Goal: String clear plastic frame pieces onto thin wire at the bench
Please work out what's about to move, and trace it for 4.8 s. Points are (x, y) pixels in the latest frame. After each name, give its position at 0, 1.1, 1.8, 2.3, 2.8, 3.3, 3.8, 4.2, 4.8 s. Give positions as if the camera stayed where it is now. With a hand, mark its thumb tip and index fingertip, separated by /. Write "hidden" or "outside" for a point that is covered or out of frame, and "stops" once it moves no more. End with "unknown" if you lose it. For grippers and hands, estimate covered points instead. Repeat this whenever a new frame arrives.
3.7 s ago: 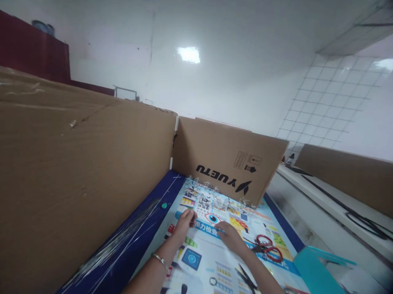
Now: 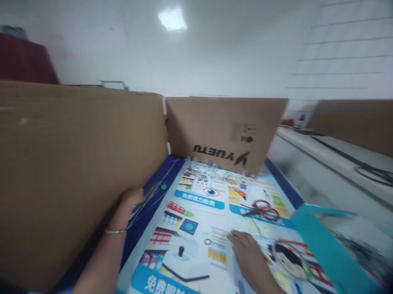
small bundle of thin silver wires: hidden hidden hidden (154, 182) (191, 190) stops
left hand: (144, 201)/(143, 201) (146, 192)/(144, 190) (148, 188)/(147, 185) (153, 171)/(153, 171) (192, 191)/(191, 194) (195, 193)/(195, 195) (196, 195)/(197, 192) (196, 195)/(199, 200) (195, 195)/(197, 199)

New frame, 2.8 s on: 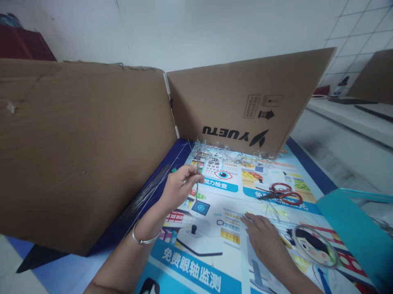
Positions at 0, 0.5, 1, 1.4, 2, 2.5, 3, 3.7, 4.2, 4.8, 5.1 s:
small bundle of thin silver wires: (198, 175) (202, 173) (202, 173) (203, 173) (201, 174) (204, 174) (203, 174) (208, 176) (189, 172) (189, 168) (192, 174)
left hand: (199, 176)/(198, 179) (203, 177)/(203, 180) (205, 179)/(205, 177) (204, 179)/(208, 184) (203, 179)/(205, 183) (206, 186)/(205, 189) (205, 185)/(204, 186) (207, 194)/(207, 197) (199, 193)/(197, 196) (196, 190)/(197, 193) (196, 190)/(197, 193)

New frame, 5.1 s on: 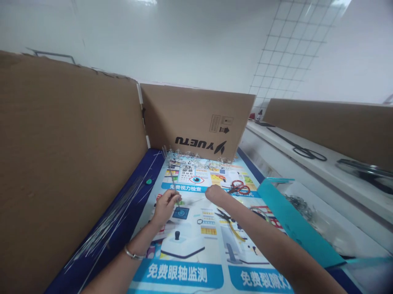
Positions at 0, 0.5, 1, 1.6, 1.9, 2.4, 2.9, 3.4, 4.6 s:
small bundle of thin silver wires: (174, 181) (174, 185) (174, 186) (178, 186) (180, 186) (179, 184) (178, 185) (180, 186) (184, 183)
right hand: (208, 199)/(208, 196) (211, 199)/(209, 195) (214, 194)/(211, 195) (185, 206)/(185, 205) (184, 207)/(183, 208) (228, 189)/(229, 191) (228, 183)/(226, 184) (182, 205)/(182, 207) (184, 204)/(181, 208)

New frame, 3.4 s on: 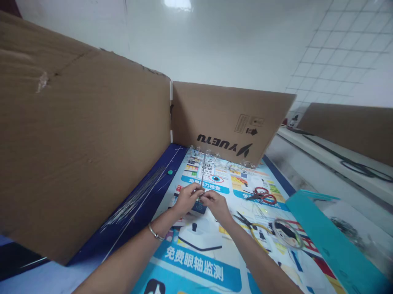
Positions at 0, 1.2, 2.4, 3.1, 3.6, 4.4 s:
small bundle of thin silver wires: (202, 179) (206, 177) (209, 175) (211, 174) (209, 174) (214, 174)
left hand: (201, 191)/(204, 192) (203, 192)/(207, 194) (209, 192)/(209, 196) (207, 192)/(210, 195) (203, 194)/(206, 198) (210, 191)/(208, 198)
right hand: (202, 198)/(202, 200) (204, 198)/(200, 201) (206, 186)/(202, 186) (206, 184)/(207, 190) (205, 185)/(207, 191) (206, 183)/(209, 189)

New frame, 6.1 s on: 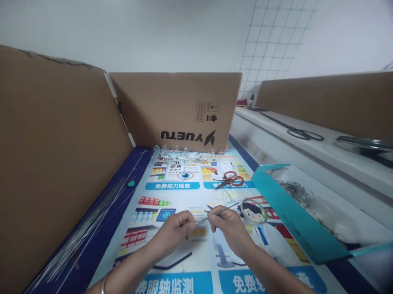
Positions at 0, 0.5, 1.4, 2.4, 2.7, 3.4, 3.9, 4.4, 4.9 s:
red-handled scissors: (229, 180) (229, 180) (229, 180) (226, 181) (227, 182) (245, 201) (229, 238) (225, 235) (224, 235)
small bundle of thin silver wires: (214, 214) (211, 217) (211, 215) (202, 199) (201, 200) (202, 201) (207, 206) (211, 214) (211, 215)
left hand: (196, 225)/(194, 231) (198, 226)/(194, 235) (197, 224)/(193, 232) (190, 214)/(189, 217) (189, 214)/(188, 218) (189, 216)/(189, 219) (193, 220)/(192, 224) (195, 227)/(195, 230) (195, 228)/(195, 230)
right hand: (211, 216)/(214, 225) (211, 212)/(214, 220) (212, 213)/(212, 218) (237, 182)/(226, 178) (232, 181)/(224, 179) (238, 200)/(233, 192) (220, 240)/(221, 244) (213, 235)/(213, 241) (213, 234)/(215, 244)

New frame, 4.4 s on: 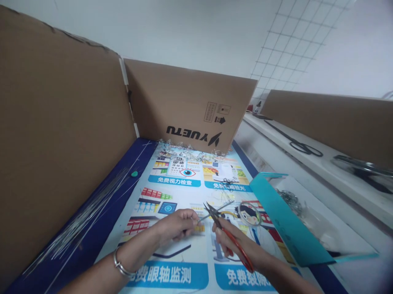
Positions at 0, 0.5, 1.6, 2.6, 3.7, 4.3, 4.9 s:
red-handled scissors: (227, 233) (226, 232) (226, 233) (225, 233) (216, 225) (213, 223) (212, 223)
small bundle of thin silver wires: (215, 212) (215, 213) (215, 213) (214, 213) (206, 210) (200, 211) (199, 211)
left hand: (199, 222)/(198, 225) (200, 223)/(198, 225) (197, 223)/(196, 225) (197, 222)/(196, 225) (194, 218)/(192, 223) stops
right hand: (218, 231)/(215, 237) (217, 231)/(217, 239) (214, 229)/(218, 240) (214, 228)/(218, 239) (209, 229)/(214, 238) (207, 231)/(210, 233) (205, 227)/(207, 232)

